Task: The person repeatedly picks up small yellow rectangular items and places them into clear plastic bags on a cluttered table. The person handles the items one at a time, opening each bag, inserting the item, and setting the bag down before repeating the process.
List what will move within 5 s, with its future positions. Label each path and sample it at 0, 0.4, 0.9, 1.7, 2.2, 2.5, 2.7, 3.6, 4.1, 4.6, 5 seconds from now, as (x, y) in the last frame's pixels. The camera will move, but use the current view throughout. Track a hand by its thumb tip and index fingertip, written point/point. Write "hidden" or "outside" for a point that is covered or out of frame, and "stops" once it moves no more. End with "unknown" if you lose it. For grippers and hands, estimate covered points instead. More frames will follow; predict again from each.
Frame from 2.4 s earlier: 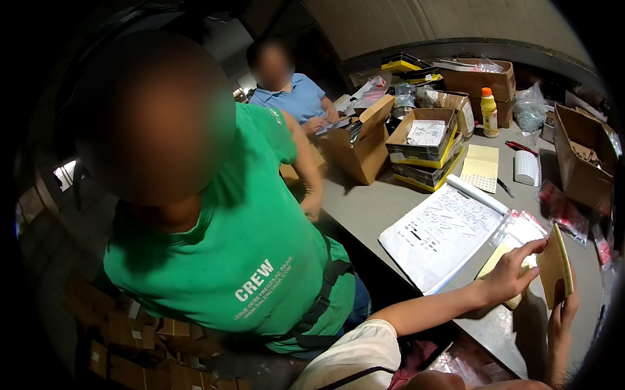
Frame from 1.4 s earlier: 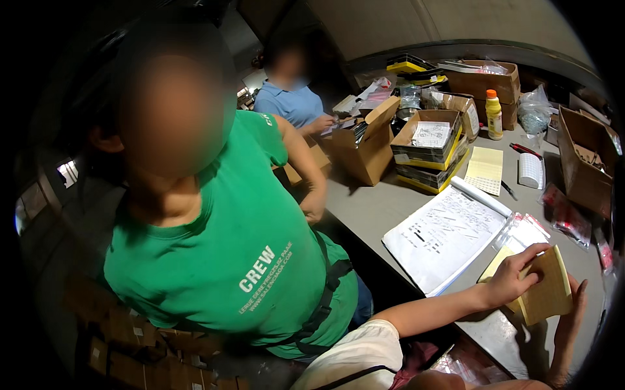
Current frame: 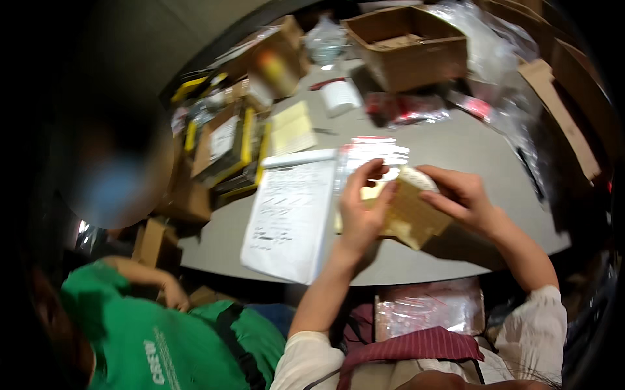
yellow sticker sheet: (415, 213) (414, 228) (412, 223) (417, 223) (413, 218) (420, 222) (418, 223) (395, 204) (379, 191) (394, 242) (397, 234)
yellow sticker sheet: (369, 203) (369, 203) (369, 203) (369, 203) (369, 203) (369, 203) (369, 203) (369, 201) (369, 200) (395, 201) (384, 191)
left hand: (393, 186)/(381, 163) (391, 191)/(392, 187) (390, 191)/(387, 193) (393, 192)/(391, 193) (392, 190)/(394, 188) (396, 190)/(400, 184) (377, 184)/(394, 185) (546, 285)/(547, 269) (386, 211)/(385, 165) (368, 220)/(373, 211) (369, 222)/(372, 209)
right hand: (426, 199)/(419, 169) (422, 212)/(411, 189) (422, 204)/(417, 190) (427, 195)/(422, 194) (430, 189)/(426, 188) (436, 184)/(436, 184) (436, 181)/(435, 182) (418, 176)/(422, 172) (378, 204)/(380, 180) (414, 198)/(403, 186) (415, 194)/(401, 193)

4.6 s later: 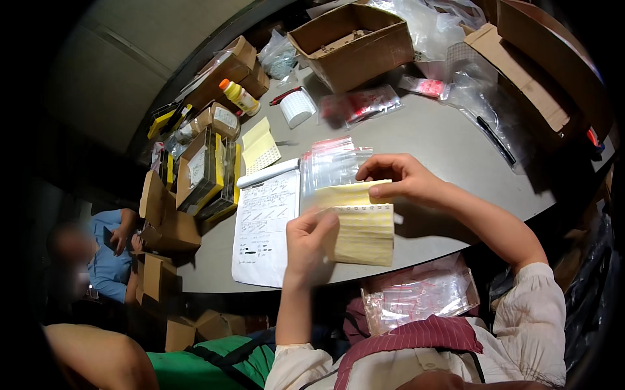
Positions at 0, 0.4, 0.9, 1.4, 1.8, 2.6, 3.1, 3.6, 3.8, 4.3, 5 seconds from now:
yellow sticker sheet: (362, 235) (360, 227) (366, 237) (382, 249) (383, 232) (373, 241) (364, 237) (358, 246) (356, 246) (362, 249) (360, 248)
yellow sticker sheet: (352, 196) (339, 189) (354, 196) (375, 203) (366, 199) (363, 203) (353, 202) (338, 215) (347, 217) stops
small clear zip bag: hidden hidden hidden hidden hidden hidden hidden hidden hidden (361, 179) (443, 207)
left hand: (333, 218)/(338, 210) (331, 220)/(332, 208) (339, 222)/(339, 209) (362, 230)/(362, 220) (357, 214)/(360, 202) (348, 222)/(348, 212) (339, 218)/(336, 210) (339, 221)/(337, 216) (331, 225)/(333, 225) stops
right hand: (369, 191)/(359, 180) (370, 186)/(360, 188) (383, 206)/(364, 183) (375, 189)/(363, 181) (376, 196)/(373, 184) (372, 202)/(372, 197) (377, 195)/(372, 180) (379, 221)/(365, 214) (364, 192)/(357, 183) (383, 160)/(385, 142) (405, 170)/(415, 141)

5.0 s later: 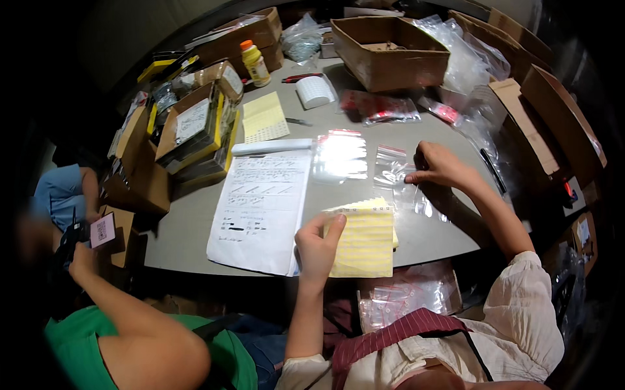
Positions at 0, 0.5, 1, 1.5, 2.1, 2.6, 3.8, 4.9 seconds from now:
yellow sticker sheet: (362, 244) (380, 261) (381, 264) (378, 265) (376, 256) (372, 251) (377, 261) (379, 260)
yellow sticker sheet: (367, 207) (384, 222) (383, 225) (378, 227) (380, 217) (376, 211) (378, 222) (386, 219)
small clear zip bag: (431, 202) (431, 202) (431, 202) (431, 202) (439, 214) (434, 239) hidden hidden
small clear zip bag: (400, 187) (424, 188) (424, 188) (424, 188) (424, 188) (416, 198) hidden hidden
small clear zip bag: (390, 166) (390, 166) (390, 166) (390, 166) (390, 166) (390, 166) (390, 166) (417, 186)
left hand: (341, 218)/(339, 218) (363, 235)/(364, 227) (365, 236)/(366, 226) (358, 235)/(358, 229) (352, 230)/(352, 224) (345, 227)/(347, 219) (355, 236)/(355, 228) (359, 234)/(360, 228)
right hand: (409, 178)/(422, 155) (402, 215)/(398, 204) (399, 220)/(397, 210) (401, 233)/(398, 223) (446, 223)/(455, 212) (416, 190)/(416, 179) (413, 219)/(411, 211) (430, 208)/(429, 184)

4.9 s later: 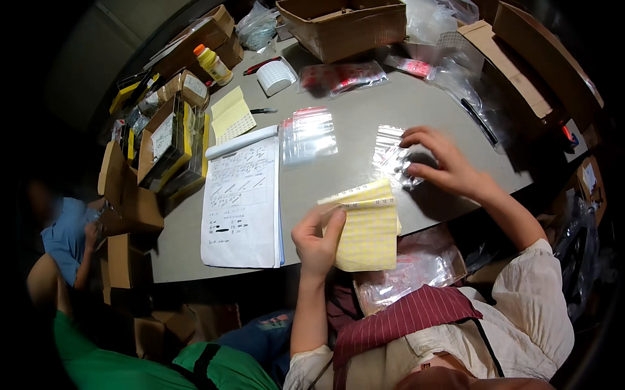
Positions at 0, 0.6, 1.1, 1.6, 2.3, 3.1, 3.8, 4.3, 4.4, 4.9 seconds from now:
yellow sticker sheet: (366, 192) (360, 195) (364, 193) (360, 190) (358, 203) (359, 192) (353, 184) (357, 185) (359, 188) (355, 197)
right hand: (412, 172)/(407, 146) (398, 203)/(389, 190) (418, 166)/(418, 159) (420, 158)/(420, 142) (379, 201)/(377, 186) (402, 199)/(392, 186) (324, 133)/(321, 124) (365, 129)/(372, 119) (365, 154)/(368, 150) (376, 192)/(364, 180)

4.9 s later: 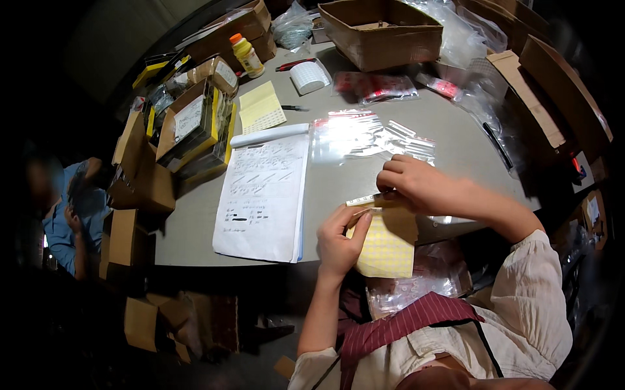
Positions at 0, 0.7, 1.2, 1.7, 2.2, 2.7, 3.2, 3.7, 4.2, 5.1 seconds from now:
yellow sticker sheet: (386, 243) (386, 239) (383, 235) (355, 222) (355, 218) (325, 233) (337, 237) (387, 243) (383, 239) (385, 232)
yellow sticker sheet: (378, 203) (386, 197) (379, 193) (371, 189) (370, 191) (335, 209) (356, 220) (375, 204) (364, 199) (383, 190)
small clear zip bag: (439, 218) (439, 218) (439, 218) (439, 218) (414, 225) (394, 233) (438, 274) hidden hidden hidden
small clear zip bag: (394, 139) (394, 139) (401, 150) (410, 159) (437, 202) (416, 228) (447, 269) hidden hidden hidden
left hand: (367, 215)/(365, 210) (364, 213)/(361, 207) (357, 212)/(355, 208) (318, 210)/(321, 199) (312, 210)/(317, 194) (288, 215)/(296, 196) (300, 217)/(307, 201) (364, 218)/(364, 209) (350, 203)/(357, 220) (355, 204)/(359, 219)
right hand: (398, 201)/(388, 187) (427, 162)/(431, 155) (398, 145)/(396, 132) (425, 168)/(416, 144) (417, 260)/(402, 208) (429, 273)/(403, 235) (451, 284)/(438, 283) (391, 209)/(387, 195) (389, 215)/(383, 206) (421, 168)/(437, 153)

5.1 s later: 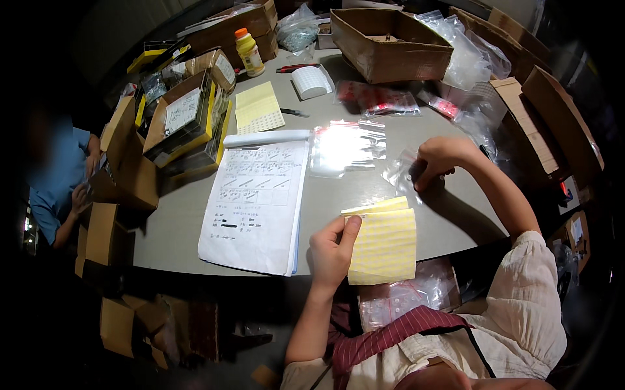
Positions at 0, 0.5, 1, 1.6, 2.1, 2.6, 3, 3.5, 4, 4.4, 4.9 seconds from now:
yellow sticker sheet: (382, 248) (380, 245) (388, 247) (394, 254) (395, 263) (392, 265) (389, 264) (387, 258) (385, 254) (379, 246) (379, 246)
yellow sticker sheet: (383, 206) (380, 203) (389, 206) (395, 213) (402, 227) (383, 223) (397, 219) (392, 213) (389, 209) (377, 203) (381, 204)
small clear zip bag: (403, 174) (405, 173) (408, 176) (412, 178) (432, 174) (432, 174) (424, 177) (423, 186) (421, 182) (426, 190) (434, 240)
left hand: (354, 218)/(356, 233) (348, 214)/(354, 224) (360, 226)/(365, 222) (368, 232)/(370, 224) (375, 242)/(378, 234) (373, 236)/(375, 230) (368, 231)/(371, 229) (364, 230)/(366, 227) (359, 228)/(363, 226) (346, 224)/(352, 220) (342, 226)/(354, 218)
right hand: (418, 186)/(435, 172) (412, 178)/(414, 177) (411, 166)/(412, 155) (435, 180)/(422, 168) (401, 217)/(397, 207) (404, 223)/(394, 214) (435, 190)/(434, 185) (423, 177)/(426, 166) (427, 178)/(428, 168) (432, 178)/(436, 146) (433, 215)/(427, 208)

